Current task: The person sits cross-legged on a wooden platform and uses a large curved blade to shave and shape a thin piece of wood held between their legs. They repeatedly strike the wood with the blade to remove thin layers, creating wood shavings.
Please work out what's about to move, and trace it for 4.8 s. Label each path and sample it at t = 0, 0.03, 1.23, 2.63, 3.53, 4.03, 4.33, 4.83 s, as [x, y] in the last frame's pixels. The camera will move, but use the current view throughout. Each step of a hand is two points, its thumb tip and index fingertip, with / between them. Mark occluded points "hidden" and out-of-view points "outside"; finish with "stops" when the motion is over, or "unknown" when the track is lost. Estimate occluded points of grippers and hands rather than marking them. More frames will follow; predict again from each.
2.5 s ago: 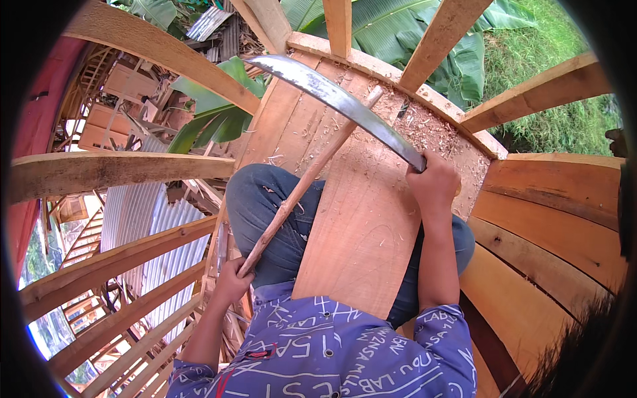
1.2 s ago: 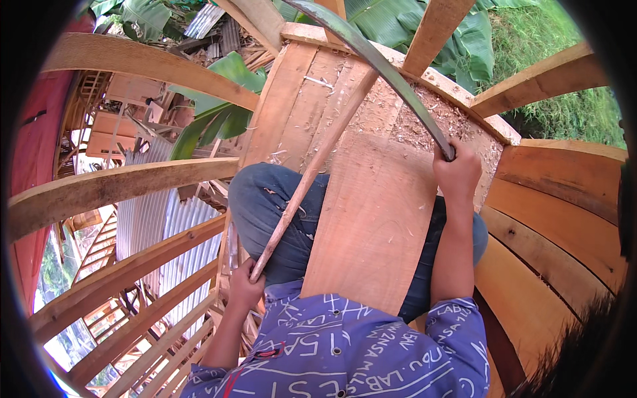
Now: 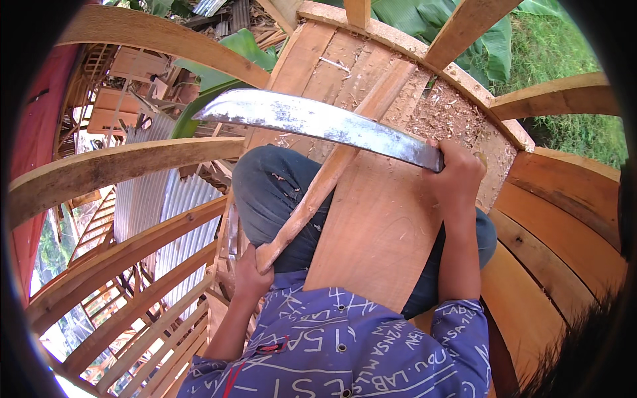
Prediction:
large steel machete: [343, 127] [335, 127] [336, 158] [341, 152] [329, 158] [334, 122] [398, 80] [400, 85]
long carved wooden stick: [334, 165] [334, 163] [323, 178] [311, 169] [312, 155] [341, 171] [348, 171] [345, 176]
right hand: [427, 148]/[436, 158] [421, 151]/[431, 160] [419, 154]/[428, 164] [423, 152]/[432, 157] [412, 155]/[419, 157] [429, 156]/[434, 153] [453, 150]/[459, 151] [456, 150]/[461, 151]

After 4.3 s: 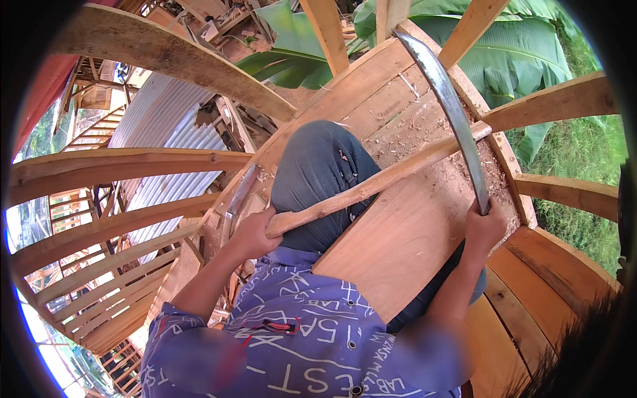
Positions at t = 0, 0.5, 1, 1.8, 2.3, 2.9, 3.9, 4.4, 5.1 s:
large steel machete: [459, 124] [458, 129] [453, 133] [416, 146] [443, 135] [512, 128] [422, 130] [408, 167] [394, 169]
long carved wooden stick: [383, 180] [379, 183] [379, 177] [379, 177] [382, 177] [384, 174] [375, 164] [392, 191] [381, 200]
left hand: [280, 236]/[275, 220] [279, 236]/[277, 219] [276, 236]/[276, 217] [277, 238]/[275, 216] [280, 238]/[276, 215] [279, 237]/[276, 215] [293, 239]/[269, 217] [298, 245]/[275, 222] [287, 248]/[272, 219]
right hand: [478, 199]/[482, 202] [480, 200]/[484, 203] [477, 201]/[480, 207] [475, 193]/[480, 199] [481, 198]/[486, 198] [499, 198]/[501, 208] [462, 190]/[466, 196] [485, 177]/[488, 192] [471, 180]/[477, 197]

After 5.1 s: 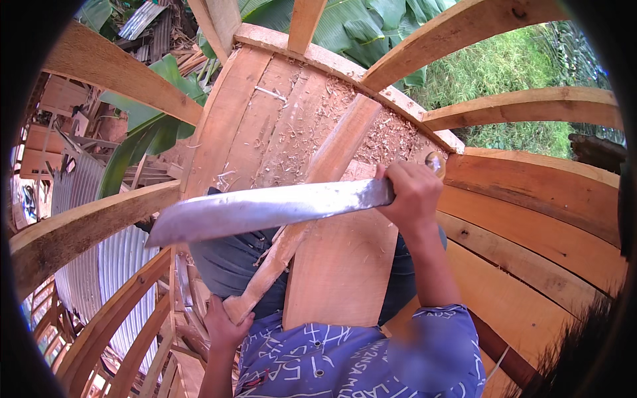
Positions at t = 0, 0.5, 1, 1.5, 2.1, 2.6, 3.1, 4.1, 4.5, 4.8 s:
large steel machete: [299, 203] [294, 209] [326, 144] [399, 114] [433, 100] [410, 112] [323, 196] [349, 168] [393, 124] [367, 141]
long carved wooden stick: [305, 221] [306, 228] [316, 211] [322, 217] [331, 211] [326, 221] [307, 229] [283, 221] [272, 220] [257, 212]
left hand: [253, 314]/[224, 299] [253, 315]/[225, 292] [253, 313]/[222, 286] [254, 312]/[225, 293] [250, 314]/[225, 291] [246, 317]/[225, 291] [238, 323]/[220, 297] [238, 328]/[220, 290] [218, 325]/[207, 303] [204, 316]/[207, 302]
right hand: [382, 169]/[396, 182] [390, 166]/[400, 179] [412, 181]/[420, 189] [455, 166]/[462, 176] [459, 170]/[465, 177] [444, 161]/[451, 173] [403, 185]/[414, 196] [418, 190]/[425, 196] [423, 187]/[425, 189] [414, 191]/[416, 190]

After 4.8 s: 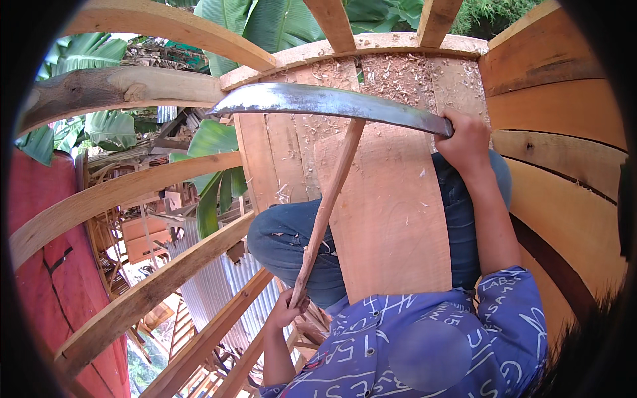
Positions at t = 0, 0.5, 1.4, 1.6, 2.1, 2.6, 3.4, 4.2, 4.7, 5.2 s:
large steel machete: [358, 105] [320, 198] [339, 134] [320, 191] [320, 176] [332, 162] [307, 173] [336, 89] [372, 44] [332, 123]
long carved wooden stick: [326, 207] [325, 216] [326, 202] [311, 219] [293, 205] [306, 196] [294, 198] [316, 190] [319, 191] [322, 195]
left hand: [303, 309]/[305, 298] [299, 307]/[310, 297] [301, 308]/[307, 290] [299, 307]/[307, 297] [295, 305]/[300, 295] [300, 302]/[305, 293] [298, 303]/[303, 289] [306, 299]/[311, 289] [307, 298]/[311, 291] [309, 293]/[314, 292]
right hand: [438, 125]/[440, 122] [384, 161]/[392, 158] [426, 124]/[433, 124] [384, 141]/[391, 139] [385, 147]/[388, 144] [394, 137]/[400, 132] [381, 142]/[382, 143] [404, 119]/[412, 117] [428, 98]/[437, 100] [406, 118]/[407, 114]

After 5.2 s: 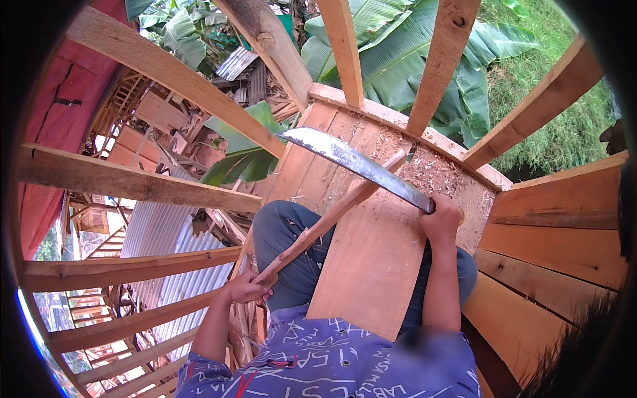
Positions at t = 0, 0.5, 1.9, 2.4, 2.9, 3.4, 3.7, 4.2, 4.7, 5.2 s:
large steel machete: [376, 173] [392, 155] [380, 181] [404, 186] [350, 215] [397, 187] [401, 197] [407, 190] [418, 182] [381, 203]
long carved wooden stick: [327, 221] [330, 217] [363, 241] [372, 243] [370, 248] [378, 247] [372, 250] [373, 245] [366, 240] [361, 234]
left hand: [265, 290]/[269, 292] [267, 288]/[272, 289] [290, 305]/[277, 288] stops
right hand: [427, 202]/[430, 200] [434, 198]/[439, 196] [381, 257]/[388, 264] [392, 265]/[397, 274] [376, 293]/[383, 294] [394, 270]/[397, 276] [405, 272]/[408, 277] [406, 270]/[409, 274] [400, 271]/[403, 273] [384, 280]/[388, 281]

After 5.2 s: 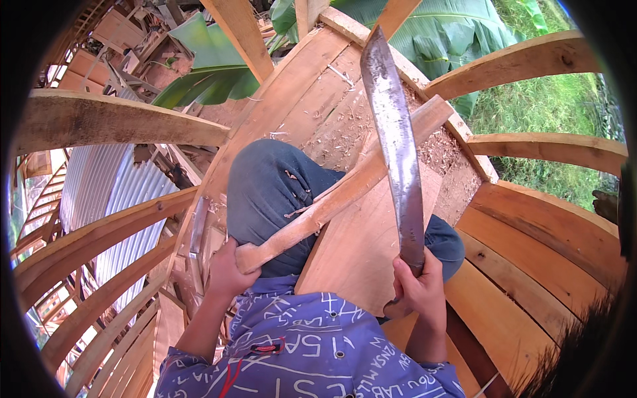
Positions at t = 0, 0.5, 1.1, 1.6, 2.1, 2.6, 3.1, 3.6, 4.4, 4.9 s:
large steel machete: [403, 169] [403, 164] [447, 150] [418, 149] [390, 161] [319, 208] [387, 174] [320, 197] [397, 171] [416, 167]
right hand: [395, 260]/[398, 260] [399, 252]/[402, 255] [420, 243]/[419, 246] [402, 250]/[404, 245] [390, 259]/[391, 258] [367, 284]/[374, 281] [385, 270]/[386, 269] [366, 285]/[370, 280] [392, 264]/[393, 260] [404, 259]/[403, 255]

